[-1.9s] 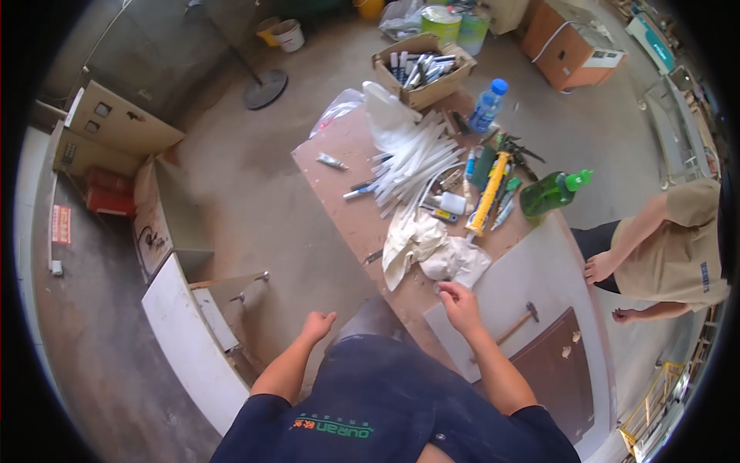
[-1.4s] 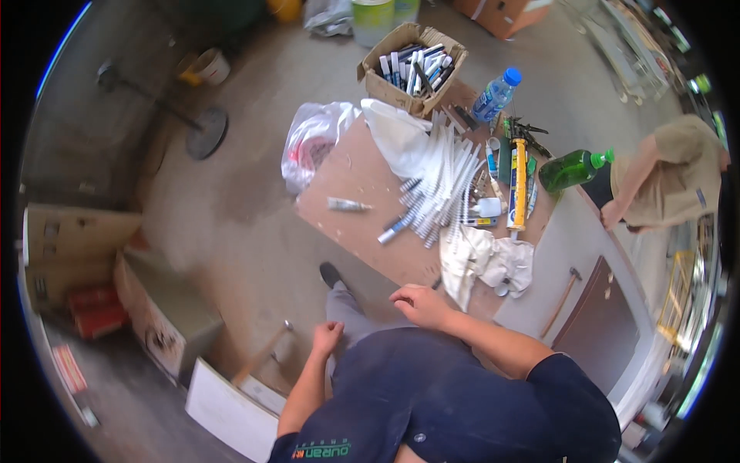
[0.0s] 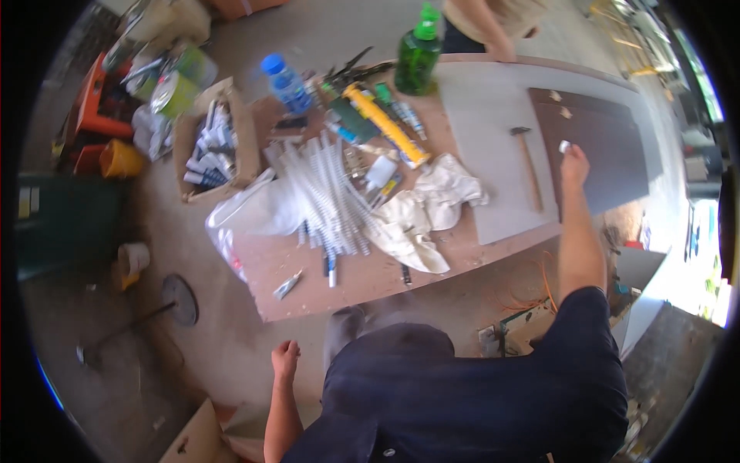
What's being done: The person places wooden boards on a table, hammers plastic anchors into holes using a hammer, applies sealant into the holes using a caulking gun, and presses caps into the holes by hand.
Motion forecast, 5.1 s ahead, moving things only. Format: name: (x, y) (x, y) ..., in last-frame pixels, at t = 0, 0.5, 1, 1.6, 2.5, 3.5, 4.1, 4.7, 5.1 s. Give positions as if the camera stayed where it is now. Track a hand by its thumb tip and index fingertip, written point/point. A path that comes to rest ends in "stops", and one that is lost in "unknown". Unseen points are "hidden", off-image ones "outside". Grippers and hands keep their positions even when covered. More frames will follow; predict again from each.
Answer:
white plastic cap: (564, 147) (563, 114) stops
white plastic cap: hidden hidden hidden hidden hidden (635, 192) (625, 127) (628, 125) (636, 124)
bunch of white plastic caps: hidden hidden hidden hidden (358, 350) (546, 250) (589, 225) (605, 192) (605, 174)
left hand: (294, 344)/(298, 347) (303, 340)/(306, 343) (274, 257)/(274, 255) (278, 241)/(277, 237) (376, 332)/(381, 336) (556, 239)/(557, 237) (592, 229)/(591, 228) (607, 192)/(605, 193) (601, 160)/(602, 162)
right hand: (559, 146)/(560, 146) (359, 135)/(358, 127) (439, 175)/(448, 158) (522, 295)/(535, 287) (383, 349)/(371, 345) (628, 199)/(626, 197) (619, 135)/(618, 134) (618, 142)/(615, 131) (620, 164)/(618, 157)

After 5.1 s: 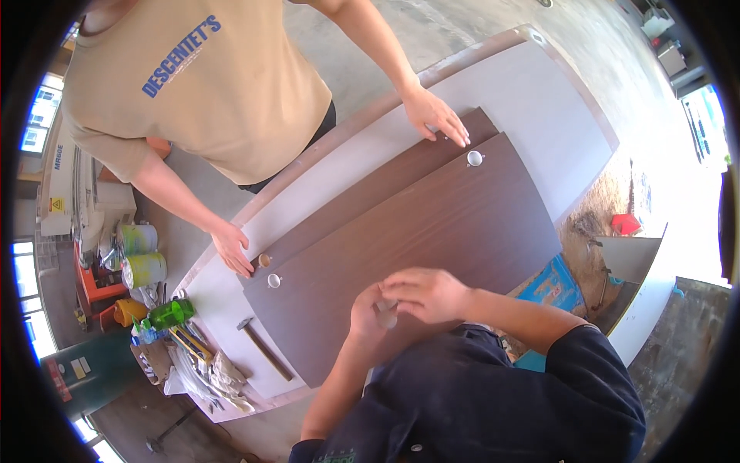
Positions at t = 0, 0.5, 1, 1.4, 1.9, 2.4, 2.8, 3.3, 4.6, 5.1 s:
yellow caulking gun: (191, 344) (191, 344) (191, 344) (191, 344) (191, 344) (191, 344) (191, 344) (191, 344) (168, 343) (133, 399)
white plastic cap: (474, 159) (474, 157) (473, 158) (474, 158) (477, 157) (474, 159) (481, 130) (438, 237) (424, 253) (424, 253)
bunch of white plastic caps: (386, 313) (386, 320) (385, 319) (386, 319) (387, 318) (387, 318) (387, 316) hidden (358, 307) (358, 307)
left hand: (378, 293)/(390, 287) (384, 312)/(388, 305) (385, 314)/(389, 308) (386, 314)/(390, 307) (385, 315)/(389, 309) (386, 314)/(389, 307) (387, 313)/(390, 306) (406, 280)/(400, 278) (186, 349)/(184, 348) (157, 399)/(147, 398)
right hand: (405, 295)/(394, 290) (479, 163)/(477, 164) (483, 161)/(481, 161) (483, 166)/(481, 164) (478, 157)/(488, 149) (481, 153)/(484, 152) (484, 126)/(487, 127) (444, 219)/(444, 214) (330, 338)/(328, 333) (237, 357)/(228, 346)

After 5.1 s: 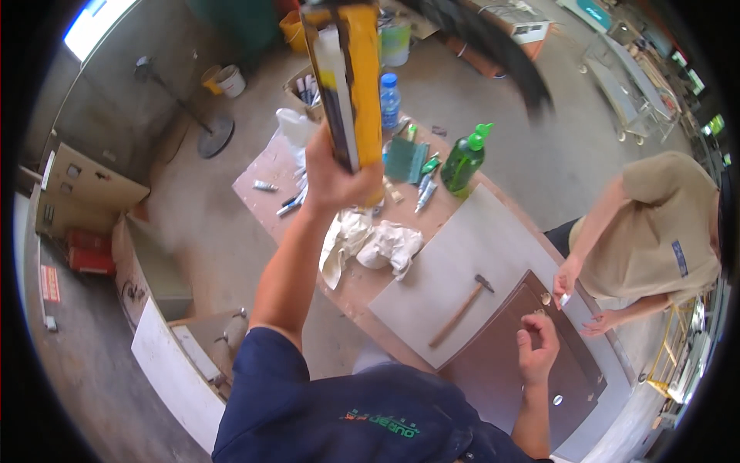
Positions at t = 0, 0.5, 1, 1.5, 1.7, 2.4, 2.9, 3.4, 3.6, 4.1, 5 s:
yellow caulking gun: (350, 87) (481, 334) (555, 454) outside outside (558, 456) (564, 453) (572, 446) (574, 445) (575, 445) (592, 438)
left hand: (374, 157)/(363, 129) (443, 358)/(459, 332) (556, 454)/(574, 453) (598, 397)/(595, 400) (596, 392)/(592, 395) (554, 444)/(570, 444) (564, 448)/(572, 447) (571, 439)/(580, 438) (573, 439)/(582, 437) (577, 440)/(586, 436) (592, 432)/(602, 429)
right hand: (523, 326)/(528, 313) (582, 440)/(567, 392) outside outside outside outside outside outside outside outside outside

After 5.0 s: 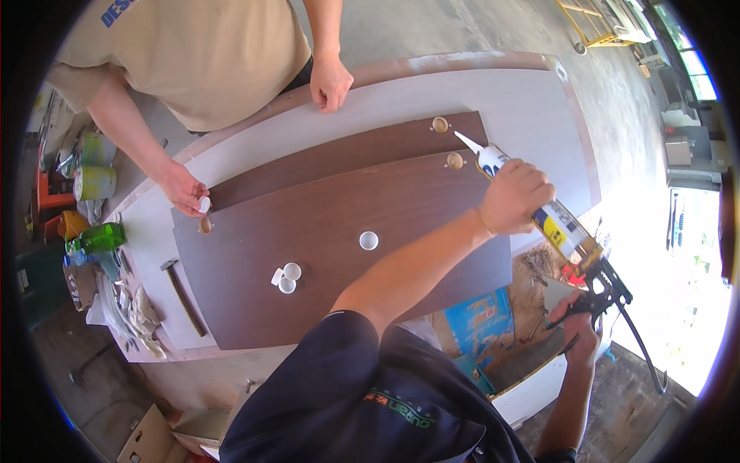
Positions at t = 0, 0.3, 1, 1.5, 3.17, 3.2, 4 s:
yellow caulking gun: (549, 215) (530, 193) (539, 196) (308, 212) (273, 253) (272, 252) (151, 334)
left hand: (538, 209)/(548, 197) (515, 186)/(524, 170) (523, 193)/(529, 173) (299, 205)/(282, 194) (275, 235)/(250, 233) (274, 235)/(249, 233) (153, 335)/(144, 332)
right hand: (579, 310)/(571, 296) (564, 272)/(557, 265) (588, 287)/(570, 268) (401, 288)/(397, 249) (345, 338)/(356, 305) (342, 335)/(354, 301) (257, 322)/(257, 309)

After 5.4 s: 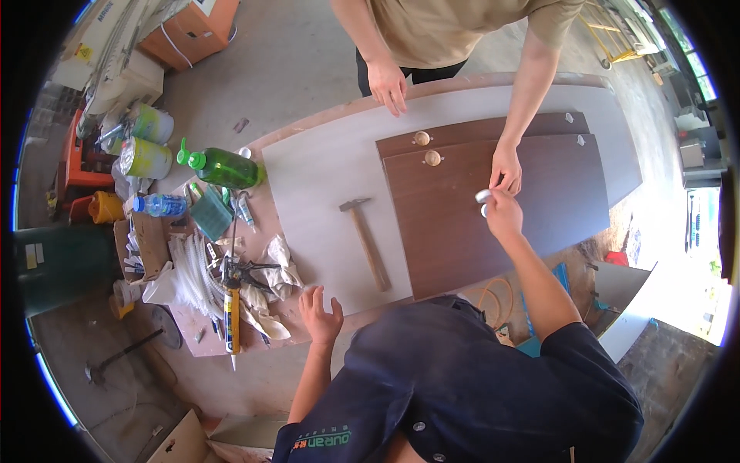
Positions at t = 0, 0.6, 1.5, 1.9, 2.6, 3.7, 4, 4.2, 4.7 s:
bunch of white plastic caps: (486, 211) (486, 211) (486, 211) (482, 211) (468, 225) hidden hidden hidden hidden
white plastic cap: (482, 196) (435, 156) stops
left hand: (330, 301)/(320, 288) (325, 315)/(316, 304) (353, 285)/(347, 271) (434, 195)/(434, 174) (433, 211)/(426, 198) (394, 281)/(388, 266) (453, 257)/(442, 230) (466, 245)/(449, 213) (464, 245)/(447, 216)
right hand: (490, 194)/(489, 193) (443, 153)/(451, 159) (443, 160)/(457, 159) (485, 225)/(487, 217) (472, 235)/(471, 233) (576, 182)/(575, 160) (573, 163)/(565, 141) stops

